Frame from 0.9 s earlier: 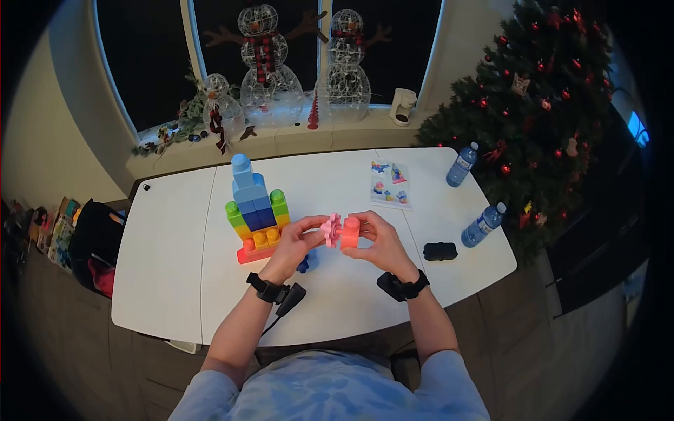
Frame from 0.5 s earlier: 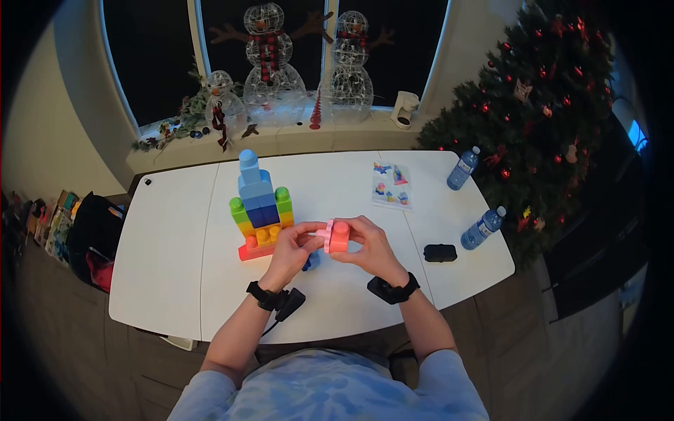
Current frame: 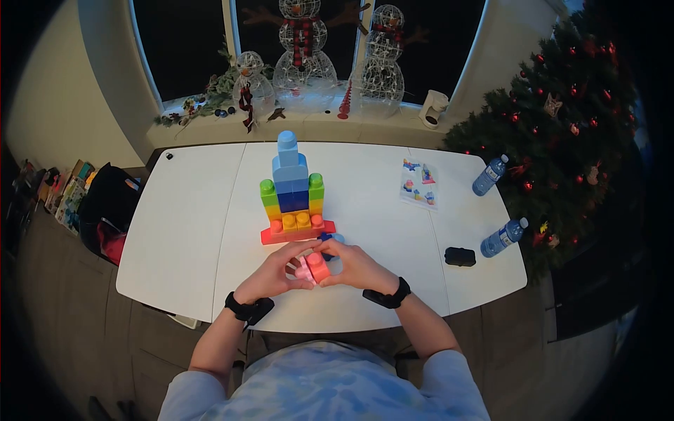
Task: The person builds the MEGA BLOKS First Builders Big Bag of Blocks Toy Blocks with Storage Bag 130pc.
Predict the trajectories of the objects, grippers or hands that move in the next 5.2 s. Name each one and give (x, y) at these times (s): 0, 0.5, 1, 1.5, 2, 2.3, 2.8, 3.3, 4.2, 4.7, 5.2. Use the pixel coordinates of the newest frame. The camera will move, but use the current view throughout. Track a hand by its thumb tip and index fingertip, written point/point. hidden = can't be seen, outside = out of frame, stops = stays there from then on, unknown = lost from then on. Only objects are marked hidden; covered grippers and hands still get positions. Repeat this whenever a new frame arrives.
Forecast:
pink flower-shaped spinner piece: (303, 270) (314, 282) (358, 275) (363, 270) (361, 269) (360, 273) (360, 273) (361, 272) (321, 228) (310, 226) (309, 226)
coral single-stud block: (318, 266) (320, 275) (355, 266) (359, 262) (356, 263) (354, 266) (354, 266) (356, 264) (317, 218) (305, 217) (304, 217)
light blue block with dark blue spinner: (331, 244) (331, 244) (336, 247) (301, 252) (281, 229) (283, 224) stops
left hand: (312, 284)/(317, 238) (313, 290)/(312, 254) (321, 253)/(347, 237) (298, 267)/(300, 237) (284, 242)/(285, 216) (285, 238)/(289, 214) (283, 240)/(293, 213) (286, 241)/(291, 210) (284, 247)/(281, 211) stops
right hand: (321, 281)/(315, 248) (320, 288)/(312, 265) (366, 273)/(353, 259) (363, 268)/(362, 243) (355, 274)/(358, 248) (358, 281)/(357, 249) (361, 280)/(358, 248) (361, 281)/(362, 247) (315, 238)/(326, 206) (308, 237)/(313, 203) (309, 236)/(309, 204)

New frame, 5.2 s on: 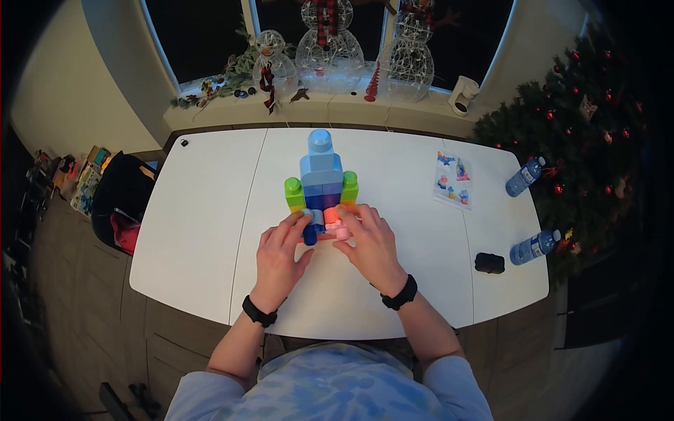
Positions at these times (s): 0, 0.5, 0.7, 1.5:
pink flower-shaped spinner piece: (339, 230) (342, 227) (341, 224) (341, 186)
coral single-stud block: (333, 218) (338, 212) (338, 210) (338, 172)
light blue block with dark blue spinner: (312, 226) (308, 225) (308, 221) (310, 183)
multicolored block tower with red base: (322, 192) (322, 192) (321, 188) (325, 153)
left hand: (309, 251)/(308, 216) (302, 263)/(273, 216) (311, 272)/(287, 222) (308, 232)/(285, 190)
right hand: (338, 242)/(340, 207) (363, 246)/(377, 204) (355, 262)/(364, 216) (363, 223)/(367, 183)

